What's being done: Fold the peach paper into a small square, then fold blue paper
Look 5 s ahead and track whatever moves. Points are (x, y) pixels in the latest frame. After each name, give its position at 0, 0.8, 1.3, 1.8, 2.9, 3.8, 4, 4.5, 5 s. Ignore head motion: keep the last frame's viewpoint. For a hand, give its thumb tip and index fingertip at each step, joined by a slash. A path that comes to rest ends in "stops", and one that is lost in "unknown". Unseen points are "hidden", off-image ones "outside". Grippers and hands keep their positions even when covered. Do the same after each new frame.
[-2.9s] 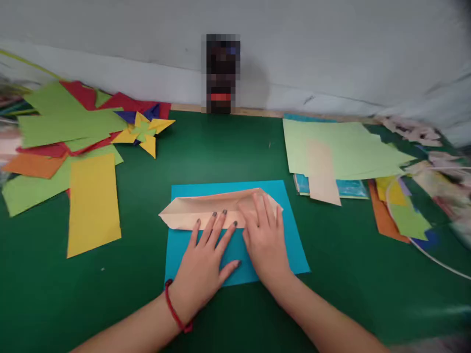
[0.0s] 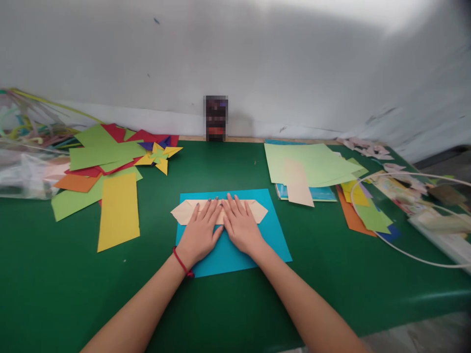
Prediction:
folded peach paper: (219, 212) (219, 212) (211, 205) (226, 209) (223, 217) (221, 219) (222, 227) (224, 226) (226, 232)
left hand: (223, 226)/(225, 205) (225, 227)/(223, 206) (207, 217)/(208, 199) (215, 225)/(213, 202) (206, 218)/(210, 211) (212, 217)/(211, 208) (216, 223)/(219, 217) (217, 223)/(220, 221) (221, 229)/(227, 215)
right hand: (226, 218)/(222, 201) (228, 212)/(225, 196) (233, 209)/(234, 198) (237, 207)/(236, 203) (226, 218)/(217, 213) (228, 215)/(231, 195) (235, 206)/(252, 187) (235, 205)/(260, 186) (234, 207)/(226, 204)

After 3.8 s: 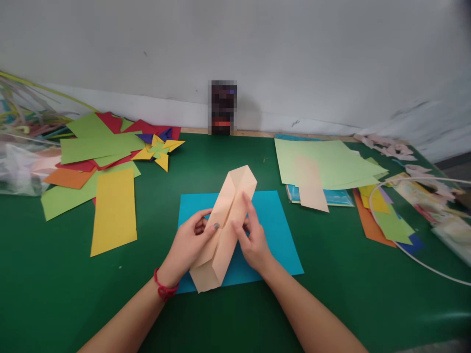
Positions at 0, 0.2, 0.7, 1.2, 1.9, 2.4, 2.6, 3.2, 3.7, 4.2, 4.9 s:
folded peach paper: (227, 226) (228, 234) (231, 234) (233, 241) (230, 239) (231, 232) (232, 231) (231, 240) (229, 242) (229, 257) (221, 247)
left hand: (218, 223)/(215, 211) (222, 230)/(224, 222) (223, 230)/(226, 226) (228, 237)/(233, 220) (226, 241)/(235, 234) (227, 232)/(236, 237) (229, 235)/(237, 244) (235, 239)/(245, 248) (233, 239)/(238, 264) (238, 259)/(249, 261) (234, 235)/(243, 255)
right hand: (236, 222)/(240, 198) (243, 212)/(263, 189) (244, 210)/(272, 189) (243, 212)/(233, 208) (245, 212)/(231, 207) (244, 216)/(234, 206) (241, 231)/(234, 202) (239, 216)/(227, 215) (249, 205)/(237, 212) (259, 200)/(246, 207) (228, 226)/(216, 230)

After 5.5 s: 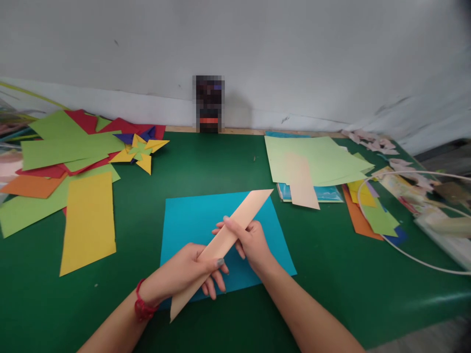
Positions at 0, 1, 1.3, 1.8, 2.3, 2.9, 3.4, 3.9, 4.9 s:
folded peach paper: (219, 247) (217, 252) (212, 252) (211, 260) (204, 261) (225, 249) (256, 213) (222, 261) (215, 262)
left hand: (225, 257)/(227, 273) (222, 247)/(225, 247) (223, 251)/(224, 268) (225, 260)/(223, 280) (223, 245)/(225, 265) (226, 267)/(236, 289) (204, 314)/outside (211, 236)/(232, 256) (223, 254)/(236, 273)
right hand: (226, 219)/(217, 230) (225, 221)/(208, 211) (222, 224)/(200, 228) (247, 206)/(226, 204) (212, 238)/(198, 230) (232, 219)/(217, 224) (272, 193)/(257, 193) (229, 220)/(214, 225) (212, 243)/(197, 248)

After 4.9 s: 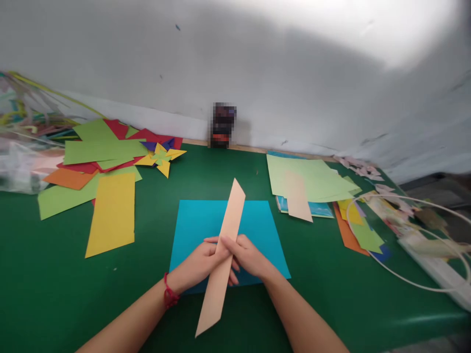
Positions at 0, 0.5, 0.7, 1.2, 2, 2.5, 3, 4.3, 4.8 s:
folded peach paper: (224, 254) (263, 217) (246, 235) (238, 241) (234, 251) (226, 224) (217, 216) (222, 256) (223, 244)
left hand: (232, 246)/(240, 265) (239, 276)/(245, 290) (225, 234)/(236, 244) (222, 234)/(235, 254) (223, 255)/(235, 248) (223, 238)/(220, 221) (213, 229)/(214, 224) (219, 236)/(221, 231) (219, 235)/(221, 236)
right hand: (223, 237)/(207, 243) (272, 202)/(257, 205) (252, 211)/(238, 218) (258, 207)/(244, 211) (233, 237)/(219, 232) (226, 243)/(224, 257) (228, 234)/(217, 232) (229, 249)/(222, 249) (229, 244)/(222, 245)

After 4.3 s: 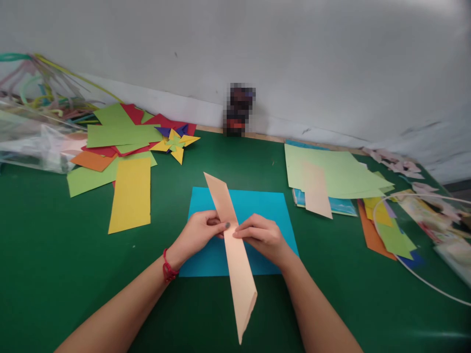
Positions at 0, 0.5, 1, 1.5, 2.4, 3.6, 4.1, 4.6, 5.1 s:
folded peach paper: (233, 243) (235, 232) (231, 204) (231, 202) (231, 219) (235, 237) (235, 238) (235, 238) (229, 250)
left hand: (231, 224)/(233, 219) (232, 223)/(233, 224) (233, 223)/(237, 215) (218, 208)/(225, 200) (226, 214)/(226, 213) (223, 213)/(225, 211) (221, 211)/(224, 211) (221, 211)/(224, 211) (221, 211)/(222, 216)
right hand: (241, 237)/(234, 237) (241, 232)/(234, 233) (241, 223)/(237, 224) (241, 220)/(237, 222) (239, 223)/(232, 224) (237, 222)/(233, 226) (236, 223)/(233, 227) (237, 223)/(234, 228) (232, 231)/(229, 234)

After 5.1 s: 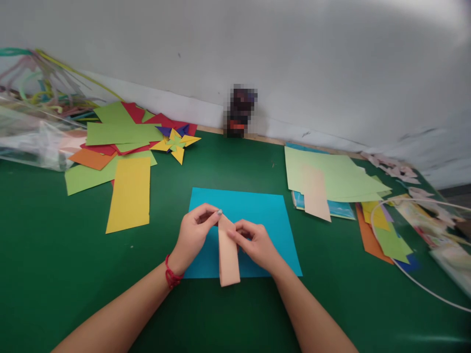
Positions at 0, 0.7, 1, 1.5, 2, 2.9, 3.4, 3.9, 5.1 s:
folded peach paper: (228, 252) (232, 233) (231, 235) (237, 232) (247, 224) (246, 219) (246, 218) (230, 253) (251, 218)
left hand: (222, 212)/(222, 217) (233, 222)/(232, 227) (233, 224)/(230, 232) (236, 232)/(237, 240) (237, 231)/(237, 233) (230, 216)/(225, 224) (226, 212)/(221, 224) (245, 241)/(249, 259) (242, 230)/(242, 233)
right hand: (231, 232)/(229, 236) (243, 220)/(243, 227) (243, 221)/(244, 228) (249, 220)/(242, 223) (262, 212)/(255, 219) (264, 211)/(260, 224) (262, 208)/(262, 226) (238, 232)/(233, 241) (265, 205)/(262, 217)

